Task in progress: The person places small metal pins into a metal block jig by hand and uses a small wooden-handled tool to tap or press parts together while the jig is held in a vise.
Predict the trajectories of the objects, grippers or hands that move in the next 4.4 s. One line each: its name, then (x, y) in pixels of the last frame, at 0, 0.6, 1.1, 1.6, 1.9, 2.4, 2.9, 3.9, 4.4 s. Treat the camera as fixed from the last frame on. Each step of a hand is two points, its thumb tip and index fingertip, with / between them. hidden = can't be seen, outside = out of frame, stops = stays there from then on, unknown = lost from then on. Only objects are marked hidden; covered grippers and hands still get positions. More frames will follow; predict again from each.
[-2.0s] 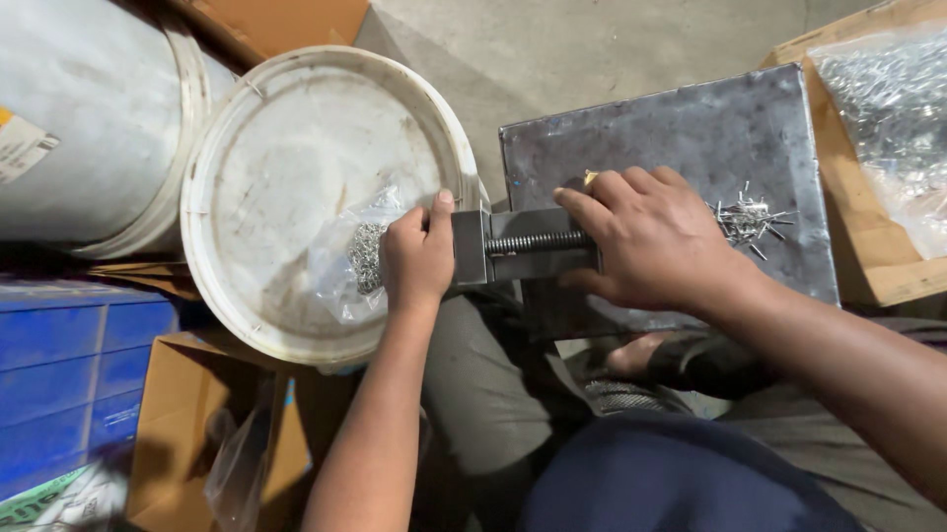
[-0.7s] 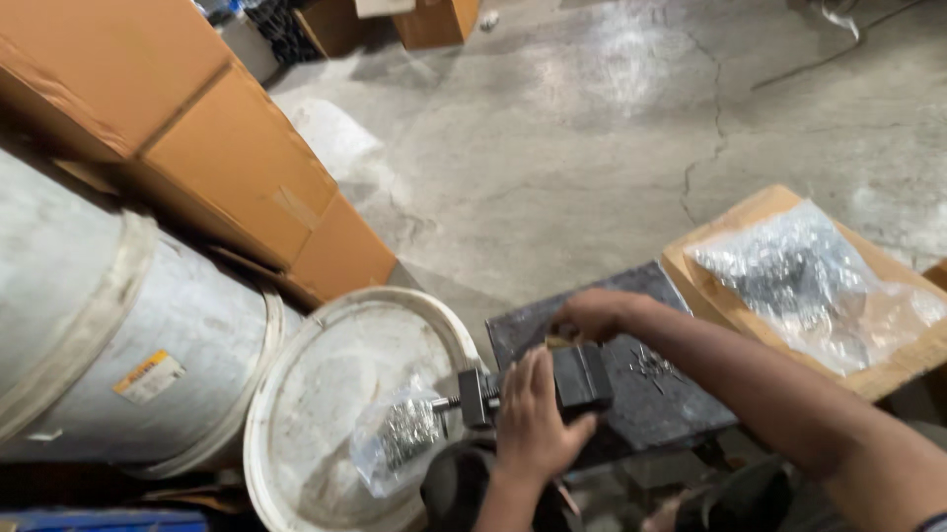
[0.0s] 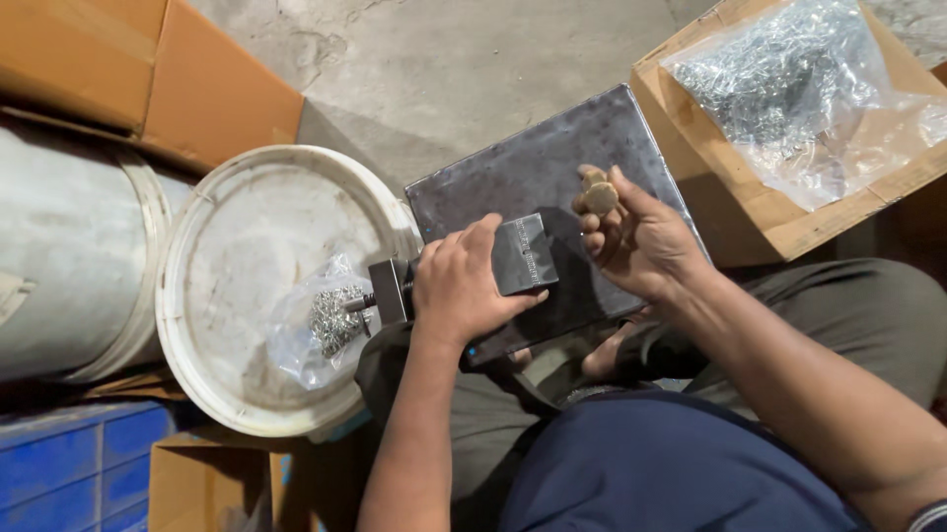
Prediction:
brass hexagonal bar: (598, 192) (594, 187) (585, 175) (538, 194) (545, 192) (523, 201) (532, 195) (533, 217) (539, 233)
small batch of metal pins: (528, 251) (535, 247) (543, 245) stops
left hand: (541, 298)/(494, 216) (542, 294)/(495, 214) (532, 280)/(497, 210) (536, 276)/(502, 216) (536, 275)/(505, 226) (531, 282)/(504, 231) (535, 274)/(503, 226) stops
right hand: (620, 166)/(584, 171) (613, 172)/(596, 145) (591, 178)/(605, 113) (548, 208)/(536, 154) (553, 203)/(554, 156) (534, 215)/(519, 164) (536, 213)/(537, 167) (544, 234)/(527, 187) (553, 246)/(535, 202)

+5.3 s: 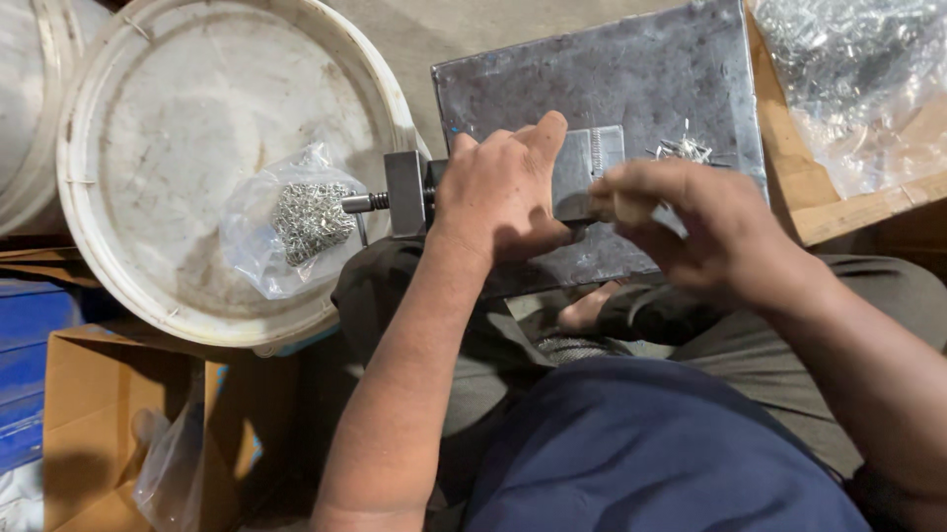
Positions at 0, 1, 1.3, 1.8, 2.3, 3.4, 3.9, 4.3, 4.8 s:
steel screw vise: (506, 183) (505, 189) (508, 188) (510, 187) (504, 188) (490, 198) (492, 194) (486, 189) (464, 197)
brass hexagonal bar: (624, 207) (613, 148) (625, 122) (635, 102) (634, 72) (536, 114) stops
small batch of metal pins: (596, 163) (587, 186) (587, 181) (589, 174) (589, 174) hidden hidden hidden hidden
left hand: (557, 221)/(546, 145) (579, 223)/(543, 145) (574, 231)/(542, 143) (570, 230)/(544, 140) (568, 232)/(542, 144) (291, 137)/(326, 129) (291, 149)/(324, 137) (270, 165)/(315, 131) (227, 170)/(284, 140)
right hand: (617, 225)/(617, 168) (611, 183)/(603, 118) (608, 159)/(605, 88) (612, 140)/(616, 68) (616, 102)/(647, 24) (515, 247)/(492, 128) (519, 222)/(511, 138) (520, 219)/(516, 142) (504, 227)/(493, 147)

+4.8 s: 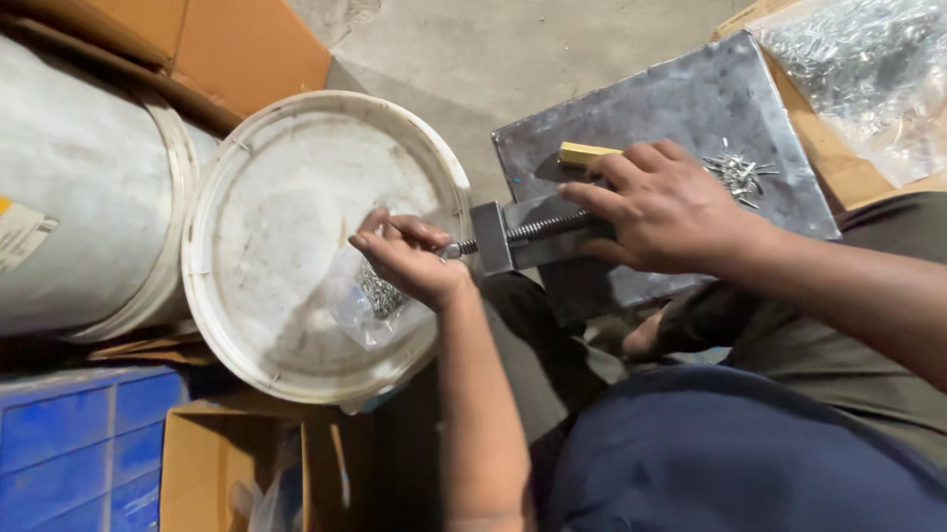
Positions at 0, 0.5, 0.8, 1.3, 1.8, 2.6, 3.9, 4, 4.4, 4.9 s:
steel screw vise: (565, 225) (594, 224) (594, 217) (588, 214) (588, 214) (588, 214) (588, 214) (588, 214) (582, 217) (577, 219)
left hand: (349, 237)/(387, 208) (437, 204)/(444, 196) (412, 248)/(427, 228) (435, 255)/(457, 256) (437, 253)/(454, 257) (426, 243)/(428, 242) (426, 261)/(442, 269) (423, 297)/(420, 291) (618, 251)/(664, 250) (619, 249)/(659, 233)
right hand: (586, 252)/(567, 185) (598, 267)/(569, 172) (687, 249)/(691, 110) (726, 284)/(741, 186) (702, 291)/(699, 224) (699, 292)/(689, 238) (709, 291)/(698, 238) (718, 285)/(708, 216) (665, 247)/(645, 130) (669, 270)/(652, 162)

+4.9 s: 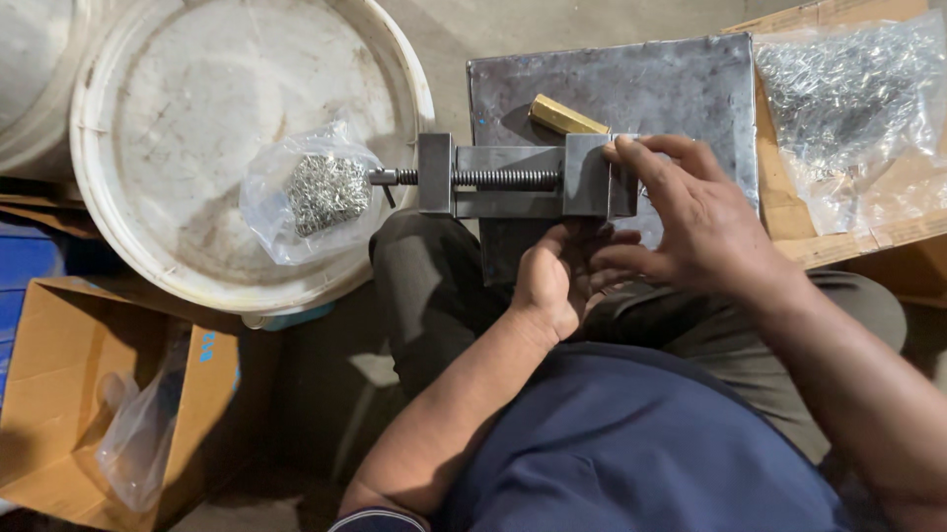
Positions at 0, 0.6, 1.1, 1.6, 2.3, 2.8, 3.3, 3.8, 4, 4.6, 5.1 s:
small batch of metal pins: (611, 185) (592, 248) (589, 254) (359, 242) hidden hidden hidden hidden hidden hidden hidden
left hand: (567, 226)/(609, 220) (574, 227)/(619, 233) (592, 227)/(606, 238) (349, 214)/(364, 216) (258, 166)/(271, 168) (355, 265)/(379, 275) (584, 265)/(562, 282) (596, 261)/(583, 258) (605, 261)/(599, 241) (586, 199)/(578, 184) (576, 183)/(573, 189)
right hand: (606, 259)/(621, 140) (627, 316)/(654, 215) (687, 262)/(694, 215) (677, 250)/(683, 221) (663, 273)/(671, 265) (698, 239)/(701, 222) (633, 203)/(639, 185) (644, 210)/(652, 202) (647, 205)/(651, 198) (590, 220)/(584, 210) (592, 219)/(594, 209)

